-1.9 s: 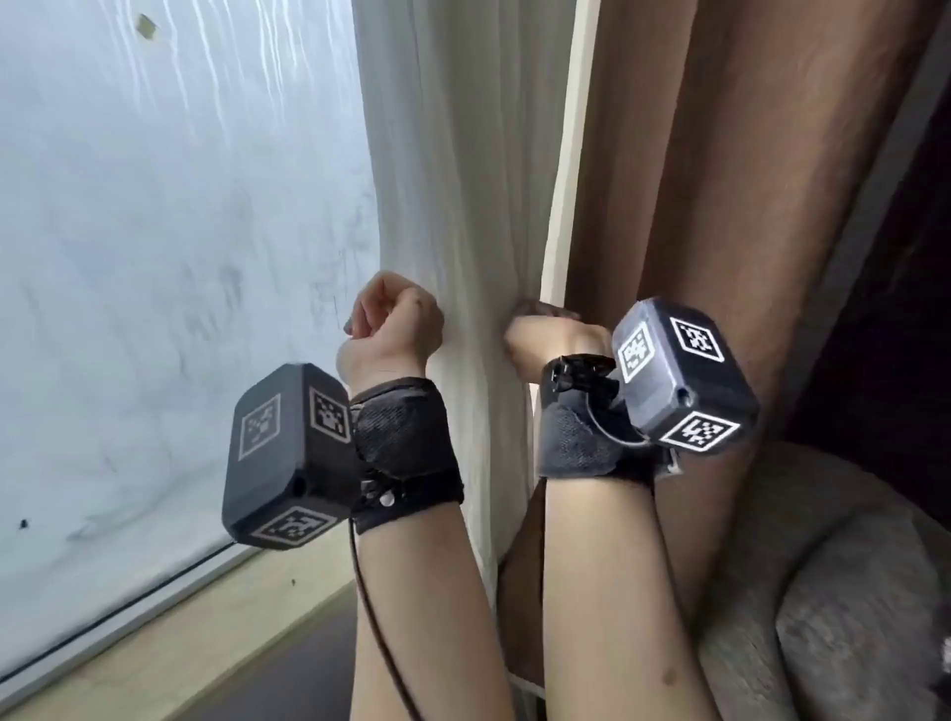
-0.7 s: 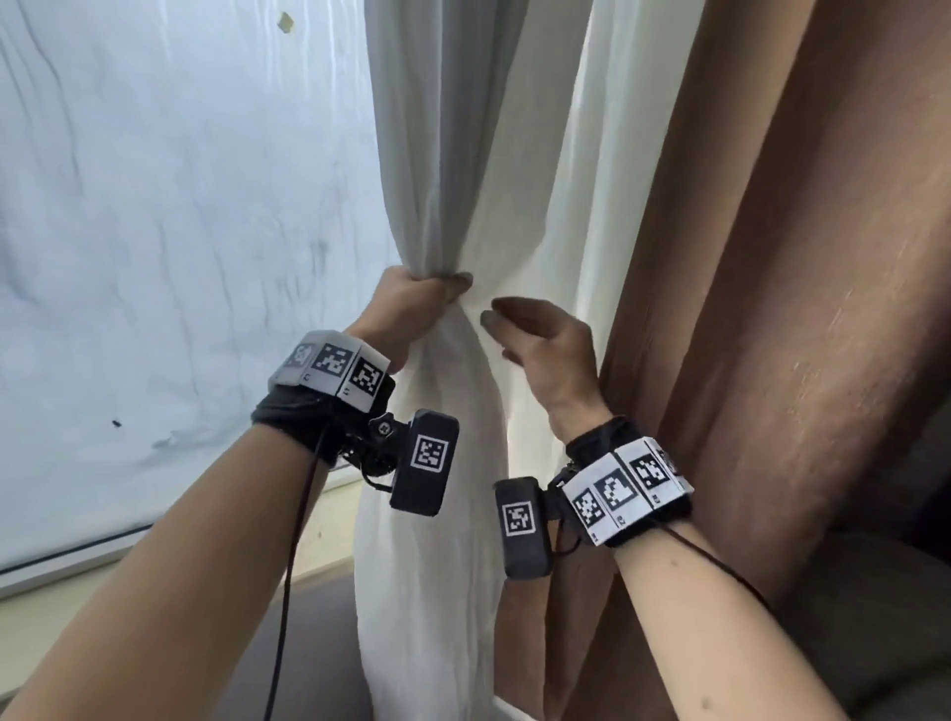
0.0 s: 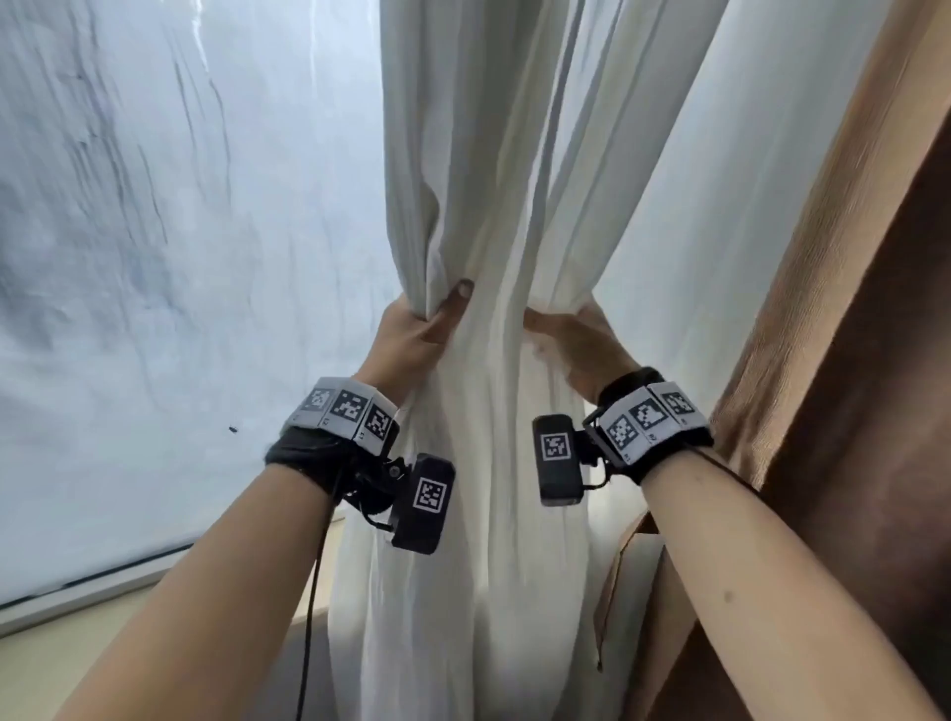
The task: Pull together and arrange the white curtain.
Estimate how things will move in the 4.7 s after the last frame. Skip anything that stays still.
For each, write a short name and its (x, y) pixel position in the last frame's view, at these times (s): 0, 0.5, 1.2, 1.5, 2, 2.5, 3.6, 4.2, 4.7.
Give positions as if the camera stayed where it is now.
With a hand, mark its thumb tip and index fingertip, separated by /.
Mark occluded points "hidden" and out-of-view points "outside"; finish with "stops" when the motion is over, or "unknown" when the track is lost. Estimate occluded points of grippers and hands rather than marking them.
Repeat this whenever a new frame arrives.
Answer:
white sheer curtain: (498, 312) (534, 323) (504, 326) (532, 327) (490, 326) (511, 342) (561, 361) (589, 370) (559, 361)
brown satin curtain: (847, 372) (847, 372) (847, 372) (847, 372) (847, 372) (847, 372) (847, 372) (847, 372) (852, 391)
left hand: (460, 279)/(461, 291) (517, 411)/(517, 400) (470, 375)/(486, 367) (486, 399)/(482, 345) (490, 376)/(495, 370) (532, 396)/(514, 378) (580, 412)/(574, 420) (606, 425)/(595, 424) (570, 417)/(558, 416)
right hand: (512, 307)/(547, 285) (531, 338)/(533, 333) (447, 377)/(456, 364) (494, 352)/(504, 360) (596, 362)/(632, 363) (531, 380)/(512, 376) (738, 345)/(814, 362) (706, 379)/(739, 366) (680, 417)/(693, 405)

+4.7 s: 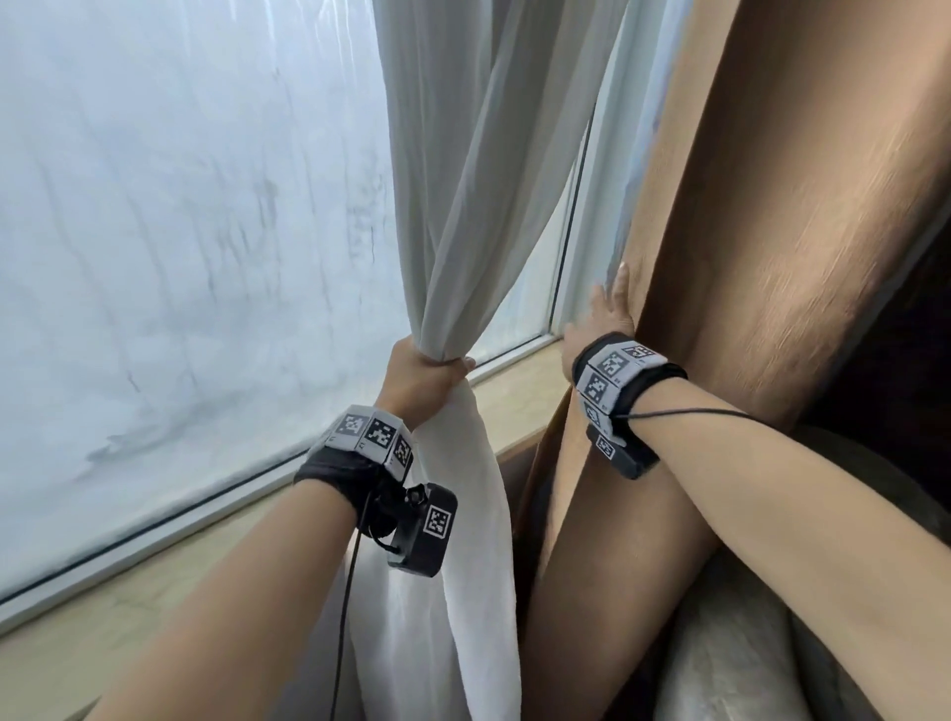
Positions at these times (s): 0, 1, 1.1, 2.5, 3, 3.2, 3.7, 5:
white sheer curtain: (453, 305) (475, 326) (472, 325) (641, 333) (614, 336) (577, 331) (578, 329) (568, 314)
brown satin curtain: (728, 297) (814, 378) (852, 382) (938, 358) (949, 372) (906, 354) (848, 333) (831, 310)
left hand: (468, 362)/(455, 363) (496, 394)/(478, 390) (493, 392)/(475, 389) (671, 426)/(659, 404) (627, 412)/(630, 404) (583, 407)/(591, 408) (606, 418)/(599, 412) (584, 406)/(583, 398)
right hand: (575, 346)/(586, 333) (696, 408)/(711, 395) (711, 416)/(733, 407) (662, 373)/(656, 396) (630, 389)/(652, 398) (662, 381)/(658, 380) (638, 422)/(681, 347) (631, 377)/(675, 344)

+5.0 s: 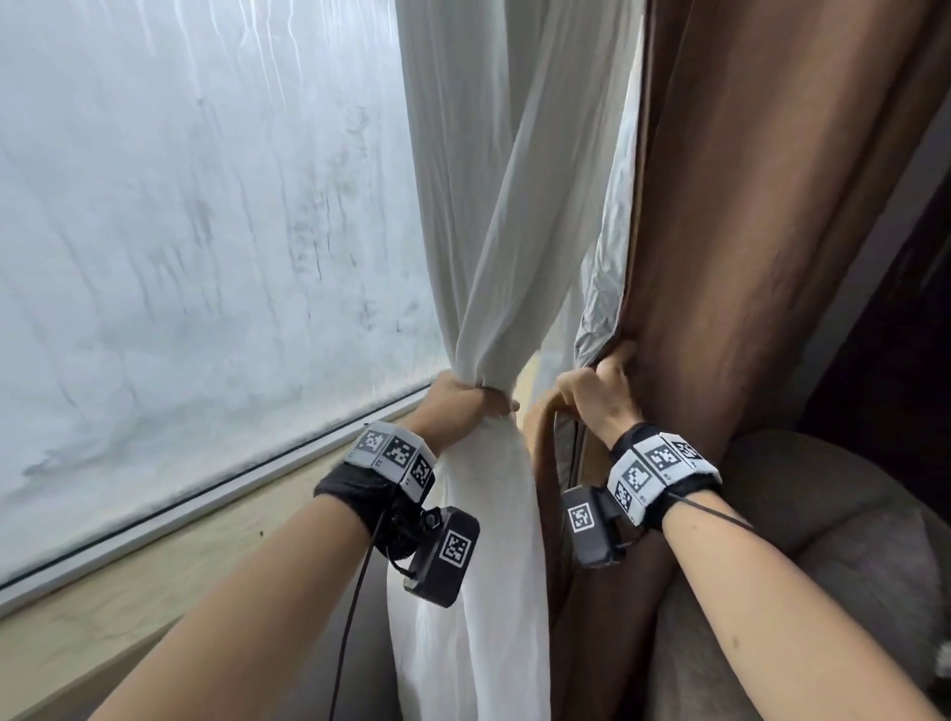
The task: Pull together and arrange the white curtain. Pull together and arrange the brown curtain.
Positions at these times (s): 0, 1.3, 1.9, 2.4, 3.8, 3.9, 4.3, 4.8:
white sheer curtain: (493, 320) (546, 293) (527, 279) (494, 256) (521, 255) (527, 256) (488, 245) (460, 237)
brown satin curtain: (706, 305) (712, 292) (688, 289) (661, 280) (663, 288) (670, 287) (647, 279) (630, 272)
left hand: (510, 411)/(512, 404) (586, 346)/(576, 333) (578, 357)/(569, 330) (560, 359)/(557, 352) (587, 332)/(555, 280) (593, 330)/(550, 272) (552, 306)/(533, 275) (531, 310)/(515, 291)
right hand: (564, 382)/(616, 348) (611, 395)/(634, 390) (608, 332)/(659, 326) (550, 345)/(543, 336) (549, 329)/(542, 315) (549, 342)/(541, 330) (519, 355)/(527, 326) (578, 291)/(627, 301)

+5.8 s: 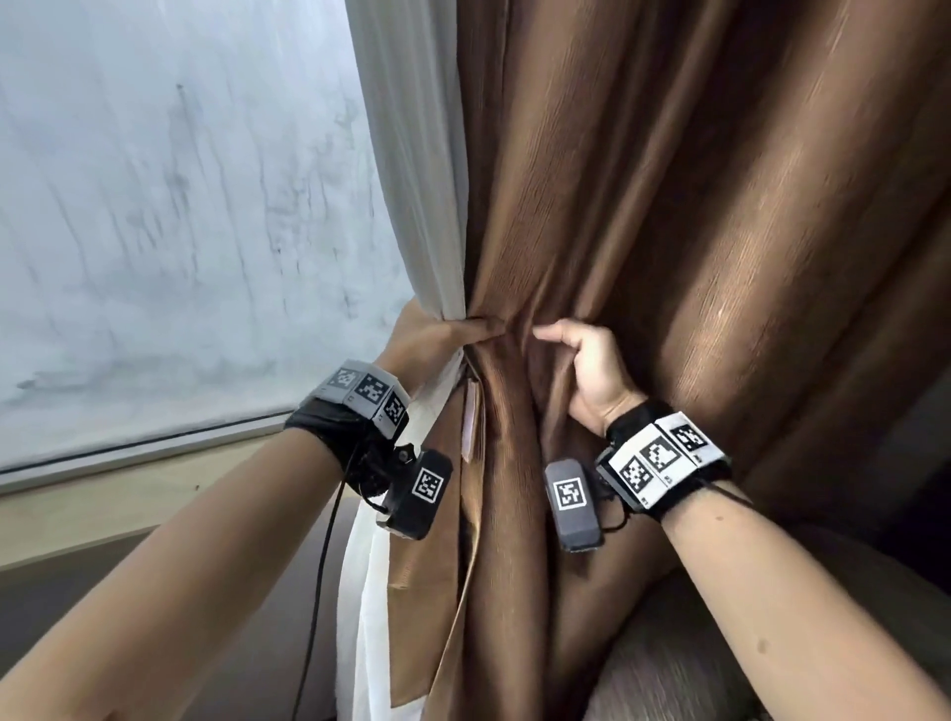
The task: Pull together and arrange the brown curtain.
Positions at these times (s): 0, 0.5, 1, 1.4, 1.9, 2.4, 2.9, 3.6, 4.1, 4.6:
white sheer curtain: (435, 268) (442, 264) (429, 228) (418, 222) (400, 220) (413, 225) (415, 239) (401, 223) (394, 217) (425, 234)
brown satin curtain: (624, 312) (601, 323) (608, 312) (630, 312) (615, 312) (606, 320) (591, 329) (600, 315) (595, 312) (609, 324)
left hand: (501, 331)/(483, 299) (516, 291)/(475, 313) (528, 305)/(465, 285) (482, 294)/(451, 265) (476, 309)/(463, 279) (484, 334)/(479, 308) (494, 355)/(485, 325) (497, 326)/(479, 296) (497, 336)/(473, 308) (506, 335)/(493, 306)
right hand: (528, 335)/(508, 335) (434, 376)/(440, 341) (449, 362)/(458, 343) (550, 312)/(588, 281) (577, 314)/(717, 321) (526, 354)/(522, 345) (506, 363)/(492, 355) (495, 385)/(471, 366) (512, 356)/(536, 325) (513, 320)/(521, 316)

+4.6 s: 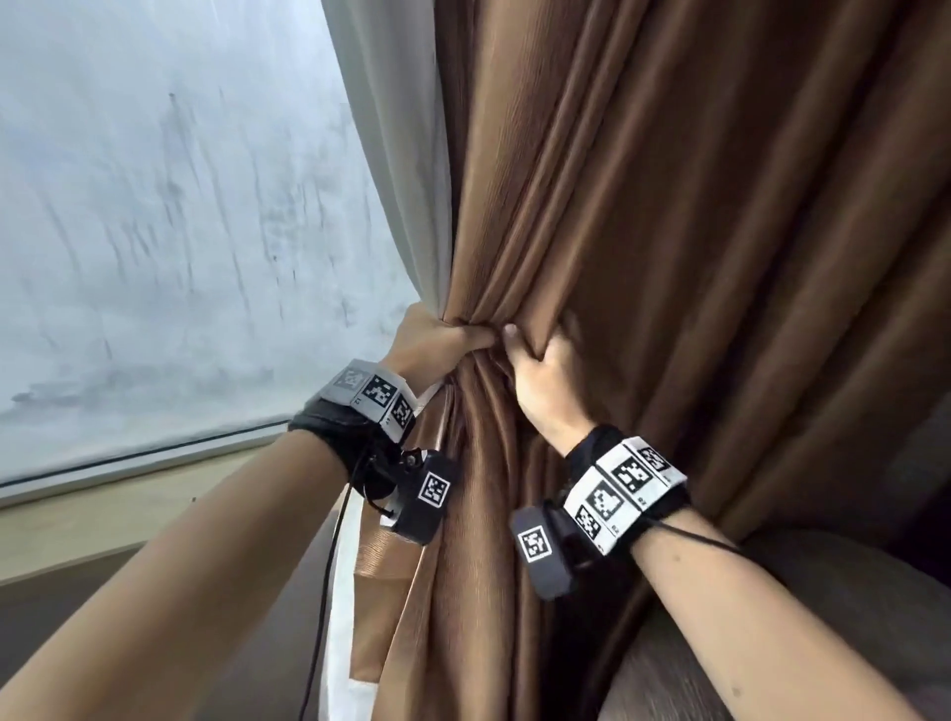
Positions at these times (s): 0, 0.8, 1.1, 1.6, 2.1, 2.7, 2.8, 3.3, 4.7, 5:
white sheer curtain: (419, 238) (402, 235) (363, 229) (369, 224) (388, 237) (384, 227) (396, 228) (372, 233) (354, 227) (391, 221)
brown satin curtain: (609, 327) (611, 326) (587, 322) (582, 314) (601, 329) (600, 323) (600, 325) (586, 330) (558, 316) (589, 317)
left hand: (503, 339)/(490, 310) (484, 349)/(468, 316) (464, 358)/(449, 313) (473, 371)/(470, 327) (479, 370)/(470, 326) (492, 381)/(484, 336) (496, 374)/(493, 328) (459, 328)/(433, 296) (443, 340)/(439, 315) (475, 338)/(464, 302)
right hand: (510, 324)/(519, 320) (502, 318)/(477, 320) (542, 352)/(601, 354) (504, 361)/(504, 353) (504, 371)/(503, 364) (471, 393)/(456, 376) (474, 438)/(474, 433) (509, 371)/(532, 353) (513, 339)/(523, 334) (481, 358)/(498, 361)

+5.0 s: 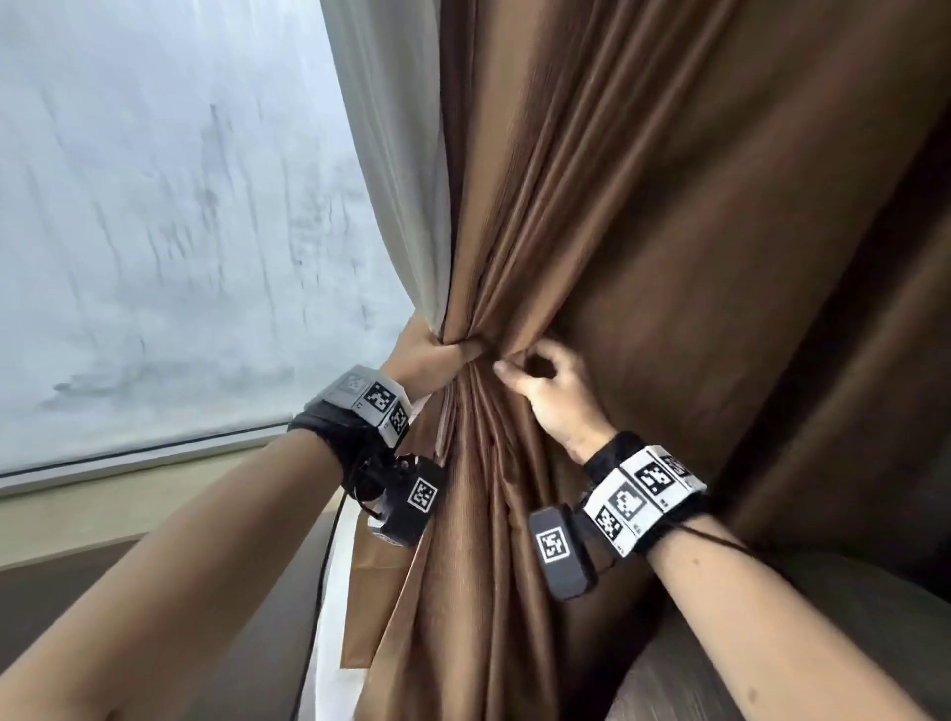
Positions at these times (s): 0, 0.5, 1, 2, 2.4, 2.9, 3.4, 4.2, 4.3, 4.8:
white sheer curtain: (413, 230) (423, 240) (407, 231) (423, 238) (427, 244) (442, 242) (365, 211) (371, 213) (372, 213) (355, 208)
brown satin curtain: (602, 327) (609, 339) (621, 335) (610, 331) (604, 335) (612, 341) (601, 322) (583, 314) (583, 314) (554, 304)
left hand: (490, 344)/(480, 309) (511, 340)/(477, 314) (476, 336)/(451, 309) (504, 363)/(496, 321) (509, 337)/(492, 310) (540, 347)/(488, 309) (453, 324)/(428, 295) (457, 338)/(450, 302) (462, 341)/(454, 305) (454, 340)/(442, 303)
right hand: (495, 364)/(511, 367) (463, 373)/(471, 340) (646, 356)/(758, 381) (520, 363)/(517, 360) (513, 360)/(506, 360) (484, 422)/(480, 389) (615, 355)/(675, 382) (584, 356)/(579, 348) (538, 360)/(555, 338) (516, 325)/(591, 344)

